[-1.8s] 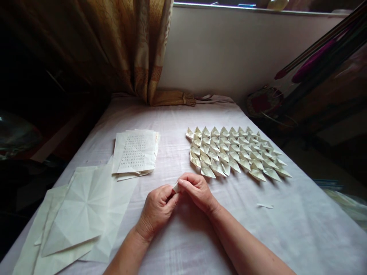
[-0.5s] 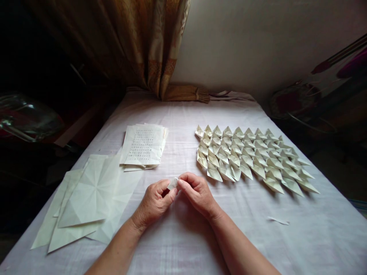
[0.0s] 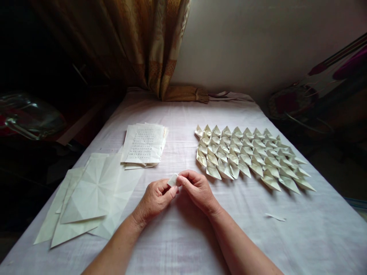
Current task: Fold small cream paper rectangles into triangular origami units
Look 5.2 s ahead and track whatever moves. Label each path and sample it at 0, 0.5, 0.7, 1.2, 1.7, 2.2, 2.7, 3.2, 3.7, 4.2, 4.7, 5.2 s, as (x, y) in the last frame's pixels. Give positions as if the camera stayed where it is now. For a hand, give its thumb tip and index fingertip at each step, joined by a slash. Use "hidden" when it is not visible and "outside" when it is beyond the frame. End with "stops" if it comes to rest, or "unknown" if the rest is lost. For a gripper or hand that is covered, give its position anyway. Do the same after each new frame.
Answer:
small cream folded origami paper: (173, 180) (172, 182) (174, 186) (174, 190) (172, 188) (172, 187) (172, 187) (172, 186) (170, 181) (177, 208) (174, 205) (173, 203)
left hand: (177, 189)/(176, 196) (176, 189)/(177, 196) (174, 183)/(175, 190) (173, 185)/(172, 192) (172, 182)/(172, 190) (170, 181)/(172, 187) (170, 179)/(170, 184) (169, 178)/(169, 182) (158, 176)/(159, 177) (168, 220)/(175, 214) (171, 209)/(168, 212) (170, 199)/(168, 201)
right hand: (178, 177)/(178, 185) (177, 180)/(179, 193) (176, 181)/(179, 194) (175, 183)/(178, 189) (176, 182)/(177, 189) (175, 181)/(175, 187) (175, 181)/(175, 185) (178, 178)/(177, 184) (183, 176)/(181, 181) (188, 203)/(185, 203) (178, 206)/(182, 208) (176, 198)/(181, 203)

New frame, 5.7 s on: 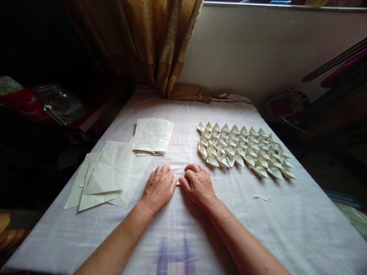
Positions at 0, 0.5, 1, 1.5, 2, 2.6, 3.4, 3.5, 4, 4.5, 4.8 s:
small cream folded origami paper: (178, 183) (178, 181) (176, 181) (180, 182) (176, 180) (181, 180) (179, 183) (183, 182) (183, 172) stops
left hand: (175, 179)/(173, 180) (174, 180)/(172, 179) (175, 181)/(172, 179) (173, 183)/(172, 182) (174, 182)/(172, 182) (187, 204)/(188, 185) (175, 185)/(173, 181) (174, 185)/(175, 181) (180, 173)/(181, 170) (178, 170)/(178, 163) (179, 169)/(177, 166)
right hand: (181, 177)/(184, 181) (183, 176)/(184, 178) (181, 181)/(182, 179) (189, 181)/(188, 178) (181, 196)/(175, 182) (189, 194)/(185, 180) (192, 194)/(188, 180) (194, 192)/(190, 178) (186, 173)/(185, 175) (190, 170)/(184, 174) (188, 173)/(183, 172)

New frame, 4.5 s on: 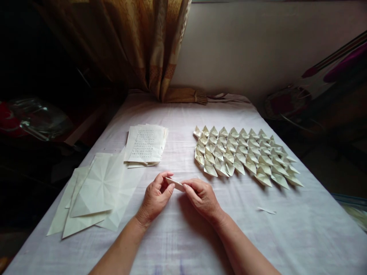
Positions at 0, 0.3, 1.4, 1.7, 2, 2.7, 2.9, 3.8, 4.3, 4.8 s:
left hand: (173, 184)/(172, 176) (174, 183)/(172, 178) (177, 188)/(176, 181) (177, 188)/(176, 181) (177, 188)/(176, 182) (173, 189)/(175, 192) (173, 189)/(172, 194) (171, 190)/(170, 195) (172, 187)/(173, 182) (169, 184)/(170, 176)
right hand: (185, 185)/(179, 189) (183, 187)/(178, 187) (180, 189)/(177, 189) (179, 190)/(177, 189) (177, 192)/(177, 189) (182, 188)/(177, 188) (182, 190)/(176, 189) (181, 186)/(177, 187) (181, 183)/(180, 188) (177, 199)/(177, 196)

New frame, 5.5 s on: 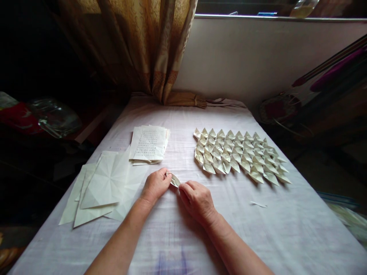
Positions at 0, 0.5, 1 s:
left hand: (169, 175)/(170, 179) (174, 178)/(172, 172) (175, 182)/(170, 186)
right hand: (182, 188)/(181, 194) (183, 186)/(179, 188) (180, 189)/(175, 189)

